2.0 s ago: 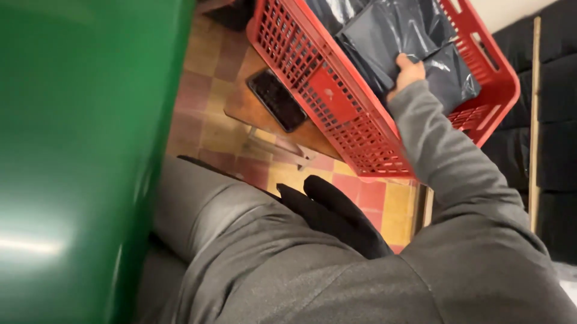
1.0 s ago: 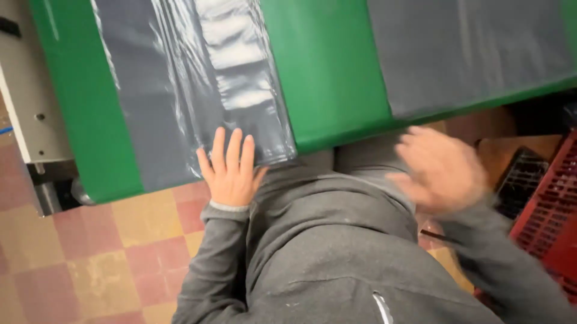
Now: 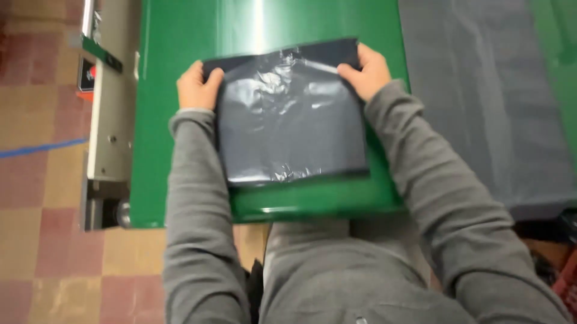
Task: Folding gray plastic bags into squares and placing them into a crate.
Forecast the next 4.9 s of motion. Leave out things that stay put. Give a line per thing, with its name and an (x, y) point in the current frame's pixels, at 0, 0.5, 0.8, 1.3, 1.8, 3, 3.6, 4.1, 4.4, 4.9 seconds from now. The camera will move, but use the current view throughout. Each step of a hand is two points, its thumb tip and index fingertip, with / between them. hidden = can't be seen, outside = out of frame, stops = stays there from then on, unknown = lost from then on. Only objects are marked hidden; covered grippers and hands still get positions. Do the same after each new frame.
gray plastic bag: (290, 115) (297, 130) (296, 138) (291, 149) (301, 154) (295, 167) (294, 147) stops
gray plastic bag: (487, 99) (487, 99) (487, 99) (487, 99) (487, 99) (494, 105) (503, 132) (457, 78) (456, 75) (455, 72)
left hand: (221, 72)/(213, 74) (229, 70)/(219, 65) (239, 103)/(265, 111) (214, 136)/(230, 127) (271, 211)/(267, 208) (355, 177)/(342, 152) (495, 213)/(531, 202) (414, 59)/(401, 60) (404, 60)/(395, 49) (461, 69)/(457, 45)
right hand: (338, 67)/(337, 52) (327, 69)/(335, 45) (319, 79)/(321, 69) (350, 168)/(341, 164) (318, 211)/(310, 196) (476, 219)/(473, 215) outside (536, 29)/(544, 25) (536, 16)/(545, 5) (500, 21)/(510, 6)

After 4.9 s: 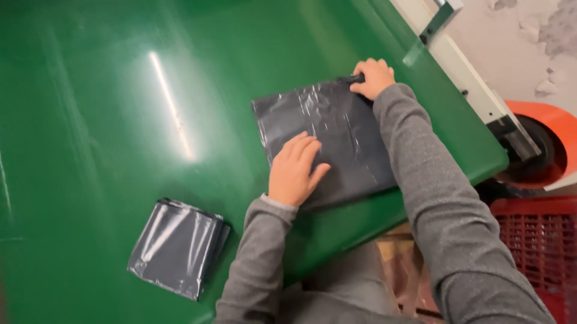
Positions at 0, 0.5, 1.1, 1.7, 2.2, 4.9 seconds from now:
gray plastic bag: (326, 140) (337, 160) (354, 179) (359, 181) (370, 193) outside
left hand: (321, 162)/(311, 141) (311, 176)/(301, 156) (307, 217)/(310, 210) (337, 171)/(331, 172) (341, 213)/(331, 207) unknown
right hand: (352, 90)/(357, 77) (399, 173)/(392, 167) (375, 207)/(367, 195) (383, 195)/(372, 186) (377, 207)/(378, 189) (478, 296)/(496, 284)

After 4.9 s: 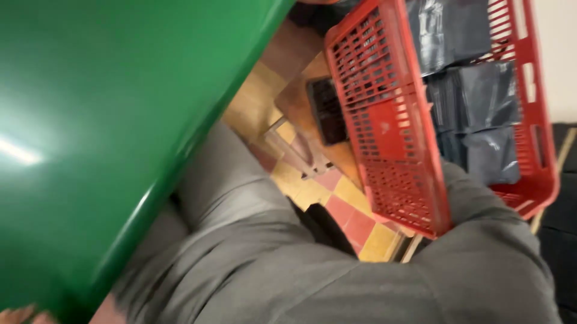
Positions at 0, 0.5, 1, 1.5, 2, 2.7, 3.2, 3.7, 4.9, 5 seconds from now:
gray plastic bag: hidden outside outside outside outside (16, 253) (46, 245) (21, 294) (73, 300) (76, 295)
right hand: (363, 119)/(370, 98) (199, 202)/(170, 189) outside (104, 272)/(91, 267) (75, 228)/(43, 194) (29, 194)/(2, 157) (13, 170)/outside (41, 263)/(16, 284) outside/(87, 323) (105, 319)/(93, 317)

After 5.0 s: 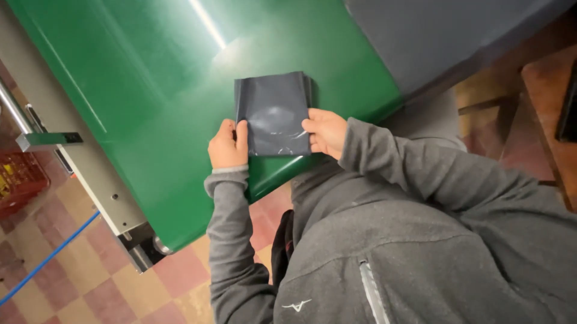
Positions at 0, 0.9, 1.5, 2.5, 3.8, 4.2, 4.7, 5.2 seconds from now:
gray plastic bag: (273, 115) (308, 20) (308, 20) (308, 20) (308, 20) (308, 20) (308, 20) (286, 16)
gray plastic bag: (451, 31) outside outside outside outside outside outside outside
left hand: (244, 124)/(237, 135) outside outside outside outside outside outside (271, 7)/(252, 8)
right hand: (304, 123)/(293, 122) (531, 18)/(539, 0) outside outside outside outside outside (312, 9)/outside

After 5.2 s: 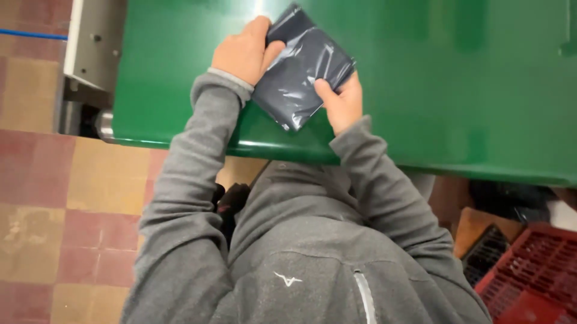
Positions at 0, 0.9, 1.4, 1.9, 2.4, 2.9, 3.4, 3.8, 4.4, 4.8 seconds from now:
gray plastic bag: (293, 65) (562, 255) outside hidden hidden hidden hidden hidden hidden hidden
gray plastic bag: (304, 76) (566, 262) outside hidden hidden hidden hidden hidden hidden hidden
gray plastic bag: hidden hidden hidden (261, 58) (274, 66) (293, 57) (291, 76) (287, 88) (271, 82) (272, 126)
right hand: (319, 81)/(328, 64) (569, 295)/outside outside unknown

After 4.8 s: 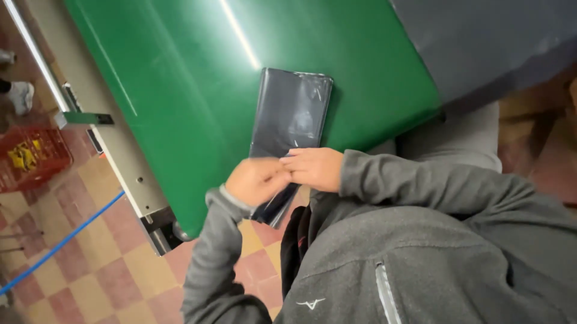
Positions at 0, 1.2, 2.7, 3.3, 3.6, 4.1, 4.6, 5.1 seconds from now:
gray plastic bag: (288, 140) (255, 94) stops
gray plastic bag: (487, 40) (497, 47) outside outside outside outside outside (360, 15)
left hand: (282, 175)/(282, 176) (442, 126)/(460, 108) outside outside (341, 26)/(324, 8) (377, 37)/(371, 54) (360, 7)/(346, 12) (341, 25)/(329, 14)
right hand: (298, 176)/(285, 171) (476, 142)/(474, 116) outside outside outside (389, 77)/(379, 63) (413, 26)/(408, 26) (404, 8)/outside

